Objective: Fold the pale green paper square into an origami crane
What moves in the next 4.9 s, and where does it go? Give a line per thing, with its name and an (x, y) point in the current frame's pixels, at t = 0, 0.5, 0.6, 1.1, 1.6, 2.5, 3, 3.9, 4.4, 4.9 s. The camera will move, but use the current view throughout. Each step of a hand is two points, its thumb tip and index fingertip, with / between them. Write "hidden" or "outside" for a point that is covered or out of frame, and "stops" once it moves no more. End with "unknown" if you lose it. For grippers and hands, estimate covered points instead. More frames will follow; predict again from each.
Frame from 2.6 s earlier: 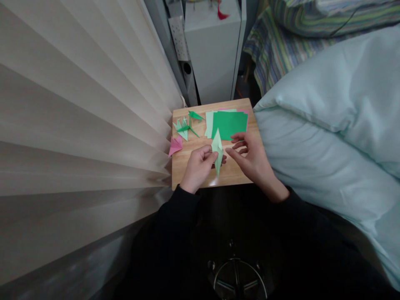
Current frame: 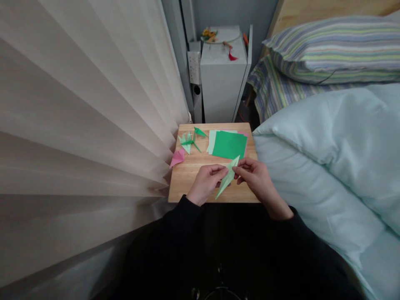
left hand: (233, 169)/(232, 174) (229, 170)/(227, 169) (228, 170)/(225, 168) (226, 176)/(226, 174) (231, 176)/(230, 175) (230, 170)/(226, 166) (233, 174)/(230, 174) (235, 176)/(229, 180) stops

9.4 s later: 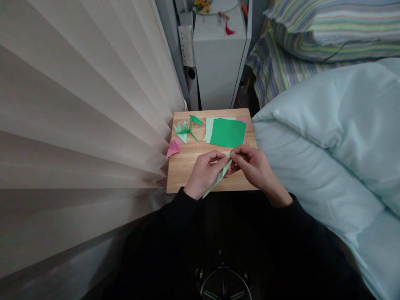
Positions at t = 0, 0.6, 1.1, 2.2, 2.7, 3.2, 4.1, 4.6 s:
pale green folded paper: (221, 173) (220, 164) (229, 167) (226, 166) (225, 165) (224, 168) (225, 169) (229, 174)
left hand: (234, 158)/(229, 163) (225, 153)/(223, 154) (232, 158)/(223, 164) (227, 159)/(223, 153) (224, 162)/(222, 160) (223, 165)/(219, 163) (226, 159)/(218, 163) (224, 157)/(218, 160)
right hand: (227, 154)/(230, 159) (222, 158)/(225, 162) (225, 159)/(228, 166) (225, 162)/(225, 171) (221, 166)/(224, 173) (223, 170)/(228, 178) (220, 164)/(220, 168) (222, 163)/(223, 168)

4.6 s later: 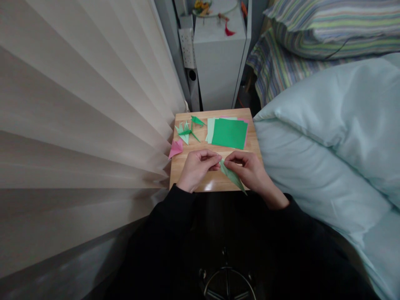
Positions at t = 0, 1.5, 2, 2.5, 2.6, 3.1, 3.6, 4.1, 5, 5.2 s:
pale green folded paper: (230, 173) (224, 169) (221, 168) (226, 161) (223, 158) (222, 162) (223, 168) (229, 145) (227, 151) (225, 151)
left hand: (225, 157)/(219, 160) (228, 161)/(219, 166) (224, 156)/(215, 162) (228, 159)/(230, 156) (227, 157)/(227, 156) (229, 154)/(226, 164) (224, 154)/(231, 161) (227, 153)/(224, 141) (228, 157)/(226, 154) (227, 157)/(224, 156)
right hand: (223, 162)/(224, 168) (219, 173)/(221, 169) (221, 169)/(223, 162) (222, 161)/(224, 161) (225, 155)/(227, 159) (224, 160)/(230, 160) (230, 158)/(234, 157) (239, 144)/(244, 146) (229, 158)/(231, 160) (227, 161)/(232, 159)

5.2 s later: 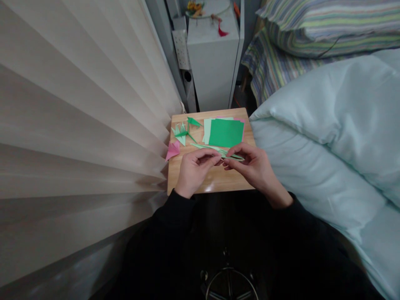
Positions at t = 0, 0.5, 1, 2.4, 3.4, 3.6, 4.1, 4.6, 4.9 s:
pale green folded paper: (221, 152) (218, 152) (220, 153) (225, 158) (220, 168) (221, 164) (218, 163) (219, 163) (218, 158)
left hand: (223, 158)/(220, 157) (225, 159)/(220, 160) (226, 159)/(218, 161) (223, 161)/(224, 160) (227, 172)/(221, 167) (227, 169)/(221, 164) (226, 168)/(222, 163) (225, 168)/(222, 162) (220, 162)/(222, 161)
right hand: (222, 163)/(228, 160) (222, 159)/(227, 162) (222, 160)/(230, 164) (225, 158)/(241, 147) (223, 170)/(228, 164) (222, 166)/(229, 157) (220, 167)/(229, 158) (226, 152)/(229, 153) (219, 161)/(227, 162)

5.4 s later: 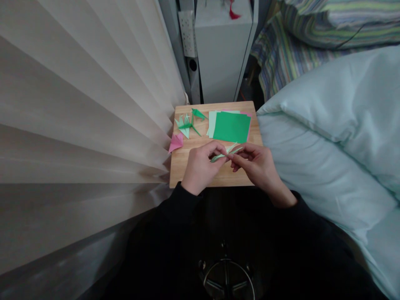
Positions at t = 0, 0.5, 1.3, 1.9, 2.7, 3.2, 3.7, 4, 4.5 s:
pale green folded paper: (226, 153) (226, 158) (229, 159) (231, 158) (230, 153) (236, 167) (236, 170) (236, 171) (239, 172)
left hand: (228, 157)/(227, 157) (237, 162)/(224, 158) (233, 157)/(229, 154) (229, 151)/(227, 150) (233, 154)/(228, 154) (230, 151)/(226, 149) (234, 154)/(229, 153) (234, 154)/(227, 153) (237, 156)/(228, 154)

